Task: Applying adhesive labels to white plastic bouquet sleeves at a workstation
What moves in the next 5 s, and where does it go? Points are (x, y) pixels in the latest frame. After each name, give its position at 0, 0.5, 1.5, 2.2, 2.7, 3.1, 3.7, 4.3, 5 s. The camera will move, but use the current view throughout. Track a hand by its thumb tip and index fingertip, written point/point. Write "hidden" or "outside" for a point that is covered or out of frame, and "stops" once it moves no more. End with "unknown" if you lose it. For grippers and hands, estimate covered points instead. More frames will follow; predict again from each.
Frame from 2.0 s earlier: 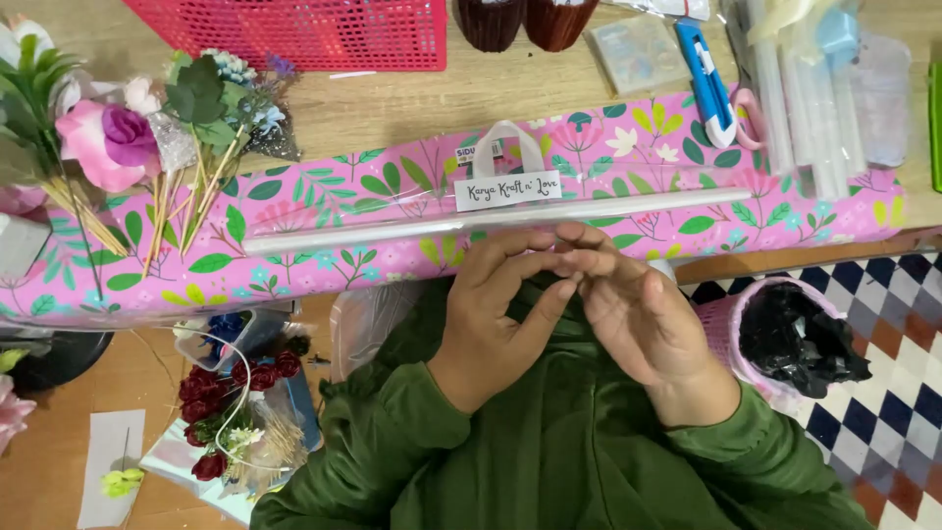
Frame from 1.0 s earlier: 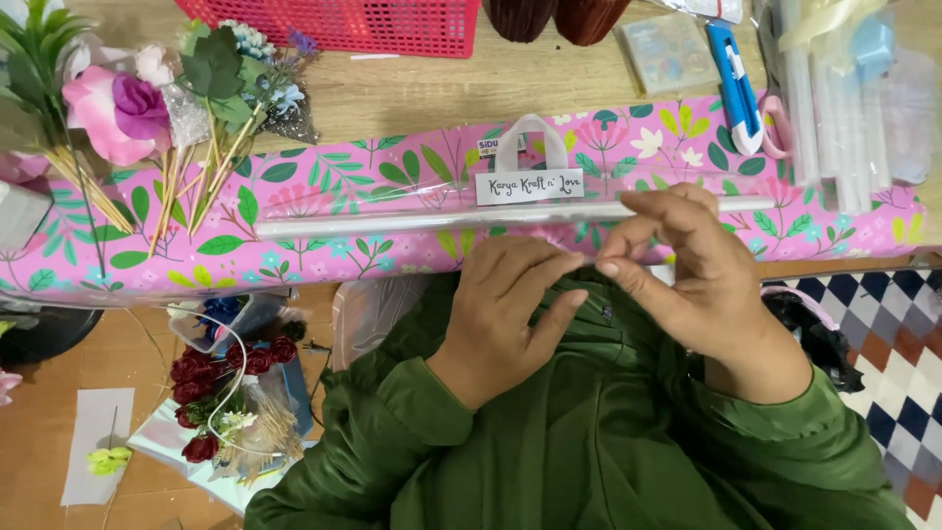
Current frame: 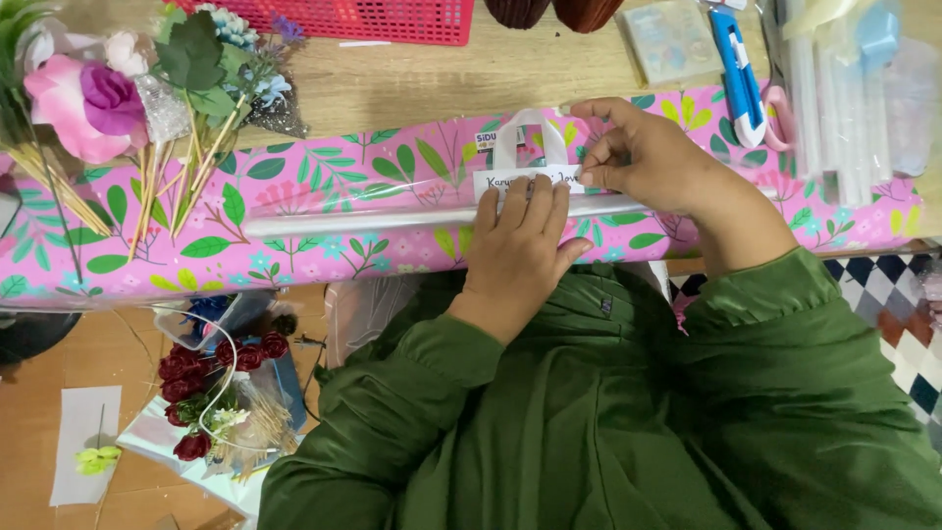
piece of clear tape: hidden hidden hidden hidden hidden outside outside outside (760, 275)
left hand: (591, 235)/(560, 181) (592, 239)/(562, 181) (591, 243)/(563, 184) (591, 245)/(572, 189) (590, 243)/(574, 187) (588, 245)/(573, 189) (589, 248)/(574, 190) (592, 251)/(578, 182) (656, 370)/(664, 325)
right hand: (587, 184)/(573, 117) (589, 182)/(575, 119) (592, 188)/(593, 105) outside outside outside outside outside (754, 300)/(757, 314)

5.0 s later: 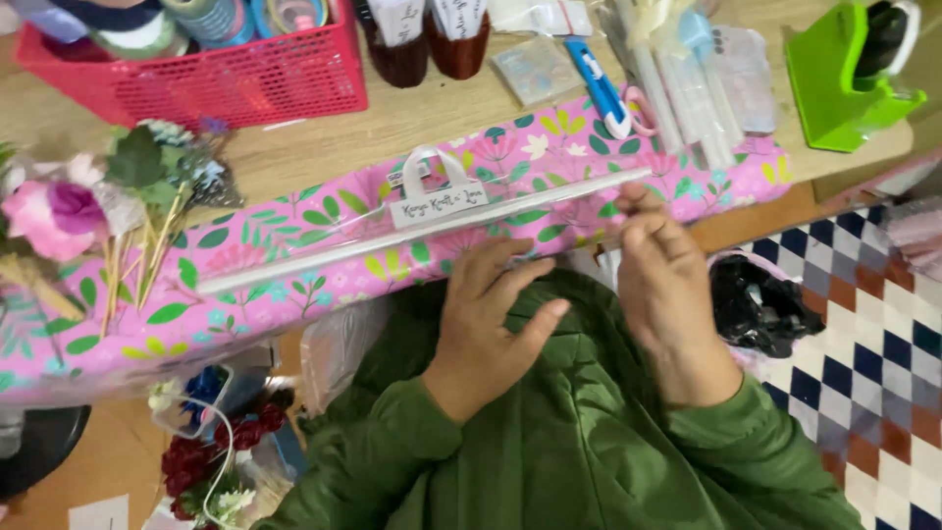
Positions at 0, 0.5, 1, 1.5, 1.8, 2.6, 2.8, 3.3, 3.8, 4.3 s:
piece of clear tape: (623, 215) (504, 314) (507, 292) (481, 325) (469, 329) (375, 266) (364, 173) (368, 217) (370, 223) (373, 228)
left hand: (560, 306)/(548, 264) (506, 337)/(501, 332) (458, 339)/(459, 343) (412, 326)/(407, 329) (397, 335)/(395, 339) (371, 299)/(359, 267) (357, 261)/(310, 217) (391, 252)/(366, 226) (392, 261)/(375, 231) (394, 259)/(375, 232)
right hand: (626, 236)/(631, 246) (512, 319)/(503, 321) (500, 319)/(509, 247) (549, 318)/(545, 293) (540, 320)/(535, 303) (379, 263)/(379, 256) (366, 183)/(370, 179) (378, 212)/(385, 216) (374, 223)/(382, 218) (373, 226)/(378, 218)

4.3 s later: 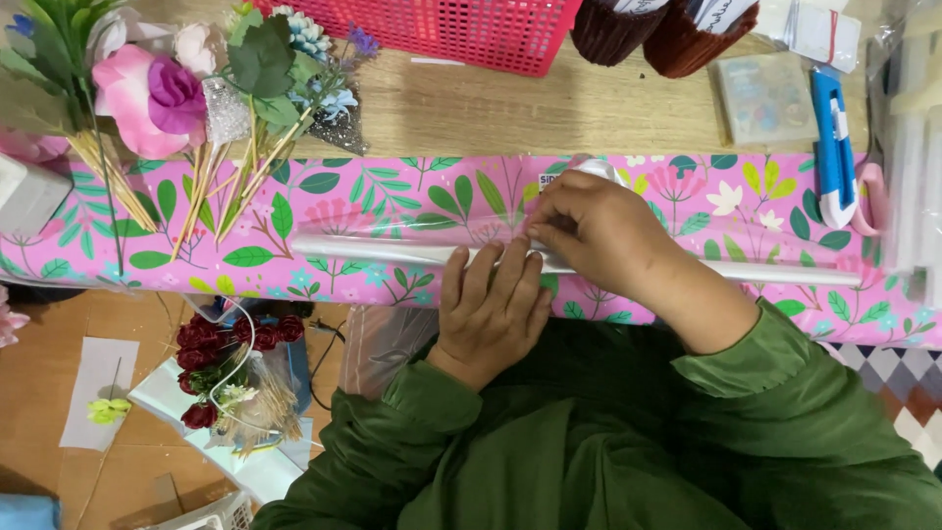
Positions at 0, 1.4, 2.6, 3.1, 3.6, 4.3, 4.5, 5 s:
clear plastic bouquet sleeve with white handle: (574, 255) (574, 255) (593, 250) (703, 191) (531, 246) (536, 229) (538, 234) (570, 246)
white 'Karya Kraft n' Love' label: (580, 231) (580, 231) (612, 231) hidden hidden hidden hidden hidden
left hand: (550, 291)/(538, 249) (553, 284)/(554, 238) (583, 258)/(594, 248) (702, 270)/(723, 229) (566, 267)/(566, 232) (591, 271)/(574, 235) (624, 378)/(639, 278) (549, 277)/(529, 229)
right hand: (532, 234)/(540, 225) (628, 294)/(672, 226) (671, 382)/(727, 324) (613, 435)/(659, 414) (709, 352)/(714, 343) (687, 240)/(669, 232) (676, 268)/(664, 229) (663, 268)/(680, 218)

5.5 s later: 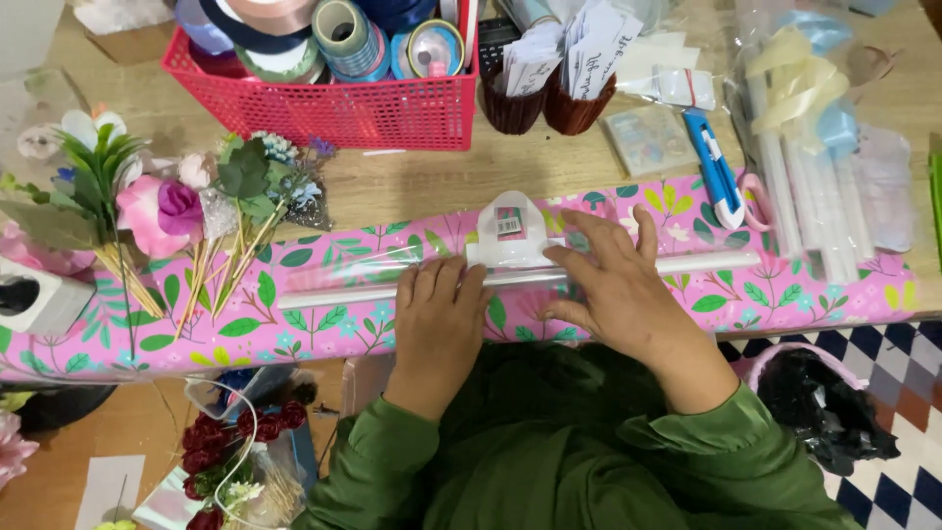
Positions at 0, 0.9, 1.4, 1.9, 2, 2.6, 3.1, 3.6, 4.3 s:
clear plastic bouquet sleeve with white handle: (518, 272) (518, 227) (509, 194) (510, 172) (511, 171) (516, 204) (521, 275) stops
white 'Karya Kraft n' Love' label: hidden hidden (537, 218) (532, 195) (530, 192) hidden hidden hidden hidden
left hand: (490, 284)/(481, 262) (485, 269)/(450, 217) (478, 288)/(435, 247) (478, 292)/(443, 251) (477, 291)/(442, 251) (470, 290)/(440, 250) (507, 303)/(486, 263) (507, 303)/(489, 267) (505, 295)/(492, 264)
right hand: (537, 313)/(553, 254) (553, 232)/(551, 213) (583, 203)/(567, 197) (570, 178)/(559, 172) (568, 176)/(560, 172) (551, 207)/(551, 191) (532, 290)/(534, 256) (519, 235)/(525, 165) (590, 153)/(584, 107)

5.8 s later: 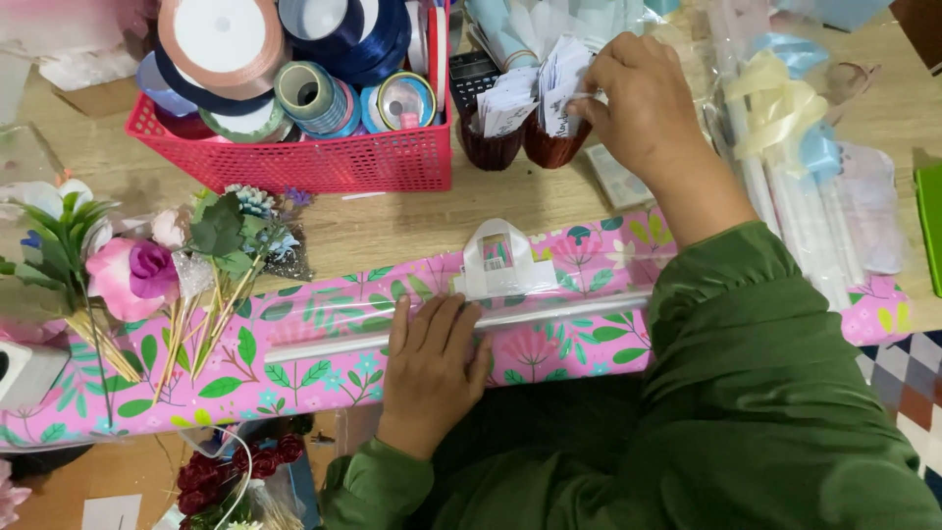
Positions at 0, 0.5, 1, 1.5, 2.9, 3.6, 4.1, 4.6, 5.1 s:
clear plastic bouquet sleeve with white handle: (509, 312) (509, 312) (506, 311) (496, 218) (512, 327) (523, 328) stops
white '@flowlie.gift' label: hidden (585, 92) (683, 125) outside (546, 300) (501, 297) (504, 296) (508, 296) (515, 296)
left hand: (485, 337)/(474, 303) (480, 334)/(470, 303) (474, 336)/(472, 307) (432, 306)/(436, 288) (487, 359)/(470, 326) (549, 364)/(505, 316) (554, 363)/(506, 315) (570, 369)/(511, 307) (580, 376)/(522, 302)
right hand: (576, 107)/(589, 96) (608, 99)/(584, 56) (743, 138)/(777, 94) outside (590, 307)/(624, 255) (530, 295)/(526, 273) (524, 334)/(530, 301) (522, 334)/(539, 292) (524, 341)/(548, 292)

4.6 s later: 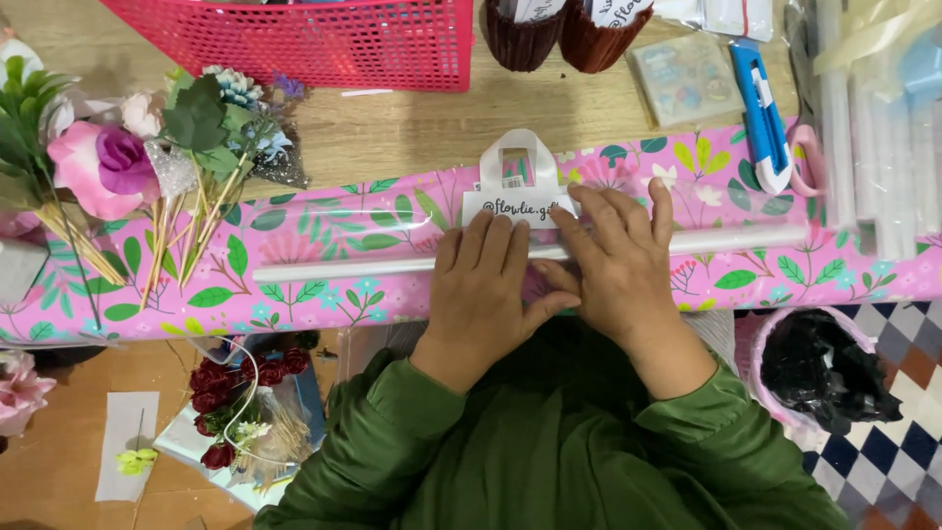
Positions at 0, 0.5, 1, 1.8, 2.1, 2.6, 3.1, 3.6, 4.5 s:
white '@flowlie.gift' label: (520, 208) (528, 207) (530, 203) (554, 206) stops
left hand: (582, 292)/(522, 221) (592, 300)/(536, 216) (591, 304)/(540, 211) (587, 293)/(545, 217) (586, 288)/(551, 216) (589, 288)/(555, 217) (594, 288)/(557, 218) (597, 288)/(555, 215) (596, 282)/(554, 208)
right hand: (532, 252)/(555, 206) (533, 259)/(566, 207) (541, 267)/(565, 201) (903, 213)/(906, 169) outside outside outside outside outside

